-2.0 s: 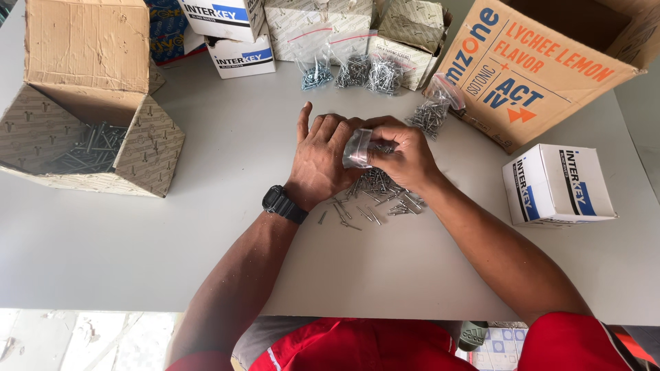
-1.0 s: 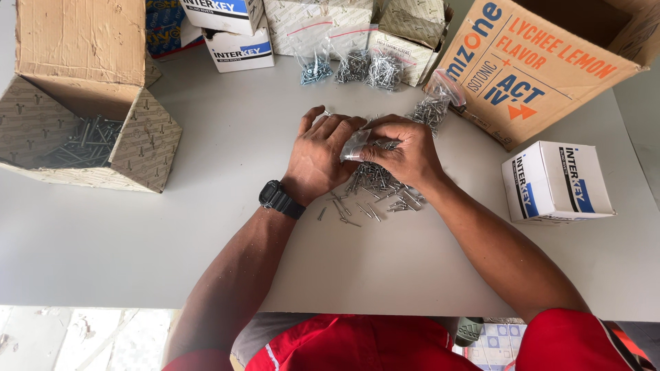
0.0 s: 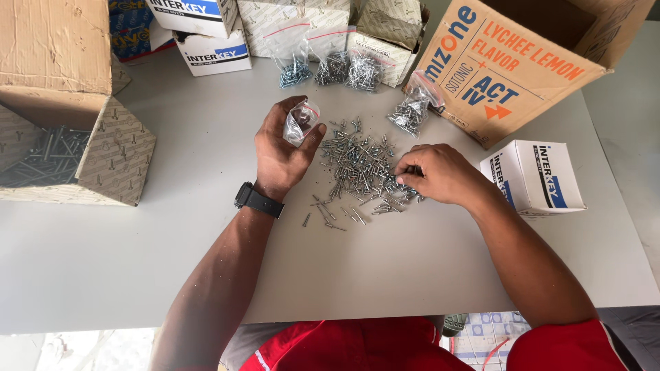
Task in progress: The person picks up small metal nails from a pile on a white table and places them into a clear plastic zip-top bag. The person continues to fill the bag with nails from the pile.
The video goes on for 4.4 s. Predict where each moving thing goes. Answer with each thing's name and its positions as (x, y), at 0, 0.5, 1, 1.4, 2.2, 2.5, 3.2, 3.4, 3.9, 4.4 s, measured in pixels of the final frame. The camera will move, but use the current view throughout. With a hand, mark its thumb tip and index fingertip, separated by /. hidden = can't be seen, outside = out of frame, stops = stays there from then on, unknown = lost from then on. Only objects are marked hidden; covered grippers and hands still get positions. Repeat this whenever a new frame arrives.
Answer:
small clear zip-top bag with red seal: (300, 123) (302, 122) (305, 125) (314, 131) (304, 125) (301, 123) (339, 162) (308, 134) (304, 119) (317, 133)
left hand: (321, 127)/(303, 103) (322, 126)/(307, 107) (323, 128)/(309, 109) (332, 136)/(319, 112) (325, 132)/(312, 112) (326, 130)/(312, 113) (357, 166)/(348, 149) (331, 138)/(319, 118) (326, 126)/(311, 102) (344, 146)/(326, 102)
right hand: (401, 178)/(400, 176) (399, 180)/(395, 178) (392, 157)/(391, 149) (396, 141)/(395, 138) (318, 219)/(311, 218) (306, 214)/(303, 211) (304, 40)/(299, 31) (348, 121)/(343, 114) (351, 138)/(350, 136) (363, 131)/(366, 129)

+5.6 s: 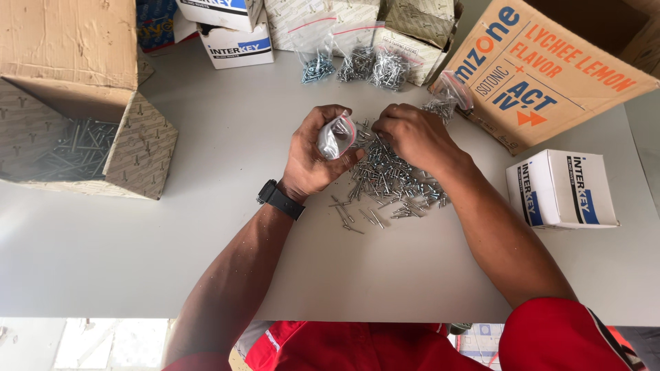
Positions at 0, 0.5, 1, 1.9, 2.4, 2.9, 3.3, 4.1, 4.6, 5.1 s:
small clear zip-top bag with red seal: (336, 136) (342, 139) (343, 140) (331, 130) (326, 127) (345, 140) (336, 133) (338, 132) (342, 136) (334, 131)
left hand: (367, 153)/(350, 113) (371, 152)/(343, 117) (371, 152)/(346, 119) (358, 141)/(329, 104) (355, 140)/(331, 105) (372, 154)/(351, 118) (366, 146)/(340, 112) (367, 149)/(343, 108) (369, 151)/(348, 114) (363, 145)/(340, 111)
right hand: (382, 132)/(376, 133) (389, 136)/(386, 133) (372, 111)/(371, 103) (375, 132)/(375, 130) (366, 138)/(363, 136) (361, 124)/(362, 119) (368, 115)/(366, 112) (370, 143)/(371, 138) (373, 114)/(375, 109) (358, 154)/(360, 153)

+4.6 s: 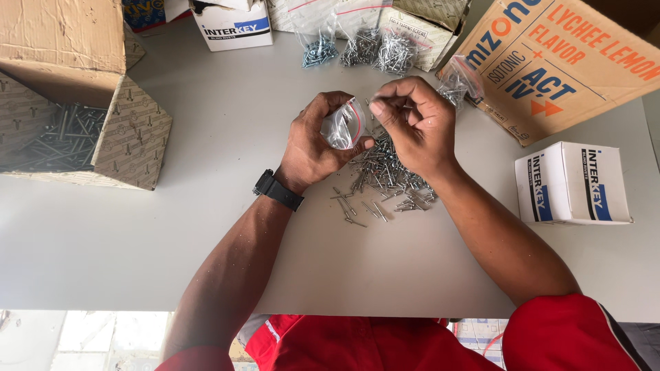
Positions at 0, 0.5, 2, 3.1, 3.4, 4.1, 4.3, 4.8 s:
right hand: (377, 102)/(379, 97) (360, 144)/(361, 142) (363, 127)/(362, 122) (392, 144)/(388, 143) (387, 144)/(387, 138) (389, 115)/(388, 108) (400, 139)/(395, 138) (390, 140)/(388, 134)

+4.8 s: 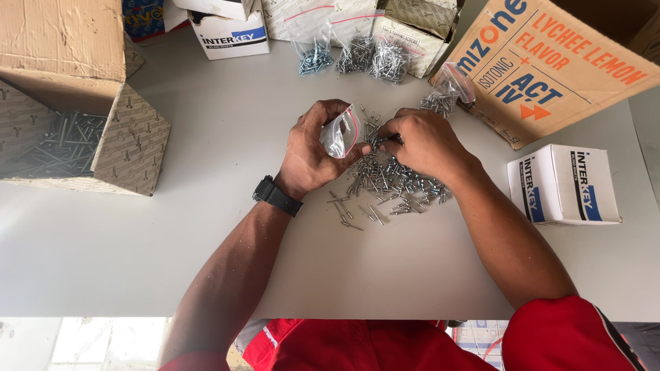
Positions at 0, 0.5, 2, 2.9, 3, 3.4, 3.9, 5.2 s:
small clear zip-top bag with red seal: (340, 133) (341, 133) (345, 135) (326, 125) (329, 125) (330, 126) (345, 138) (341, 135)
left hand: (370, 148)/(348, 111) (370, 147)/(350, 111) (374, 153)/(355, 102) (357, 137)/(332, 103) (361, 136)/(335, 104) (361, 136)/(337, 90) (372, 151)/(353, 106) (372, 147)/(353, 103)
right hand: (383, 144)/(382, 139) (384, 148)/(382, 147) (391, 146)/(392, 140) (380, 148)/(377, 142) (376, 147)/(373, 141) (375, 151)/(373, 151) (373, 127)/(370, 121) (357, 128)/(353, 111)

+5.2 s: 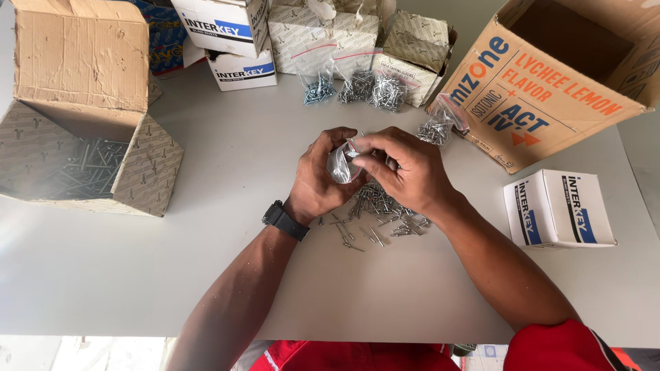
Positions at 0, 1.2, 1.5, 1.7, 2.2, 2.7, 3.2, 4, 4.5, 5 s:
right hand: (358, 157)/(354, 141) (382, 190)/(381, 192) (386, 186)/(385, 185) (389, 178)/(387, 177) (376, 154)/(375, 144) (383, 185)/(379, 184) (389, 164)/(386, 162) (382, 192)/(374, 189) (389, 188)/(386, 183) (368, 189)/(363, 187)

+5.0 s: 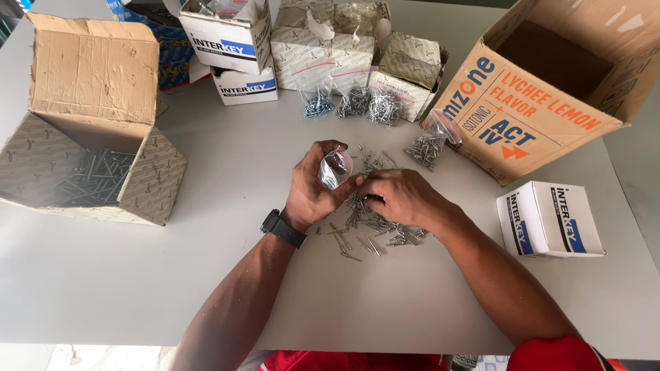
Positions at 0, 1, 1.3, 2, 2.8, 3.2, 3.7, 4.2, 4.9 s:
left hand: (361, 178)/(342, 150) (360, 177)/(340, 151) (362, 182)/(342, 151) (356, 184)/(340, 155) (367, 184)/(352, 138) (357, 171)/(331, 134) (362, 176)/(340, 141) (368, 183)/(346, 142) (366, 181)/(347, 144)
right hand: (365, 199)/(360, 197) (366, 205)/(368, 204) (379, 181)/(375, 183) (334, 178)/(336, 168) (397, 198)/(393, 188) (421, 195)/(415, 193) (412, 200)/(408, 198) (410, 201)/(409, 197) (431, 217)/(428, 215)

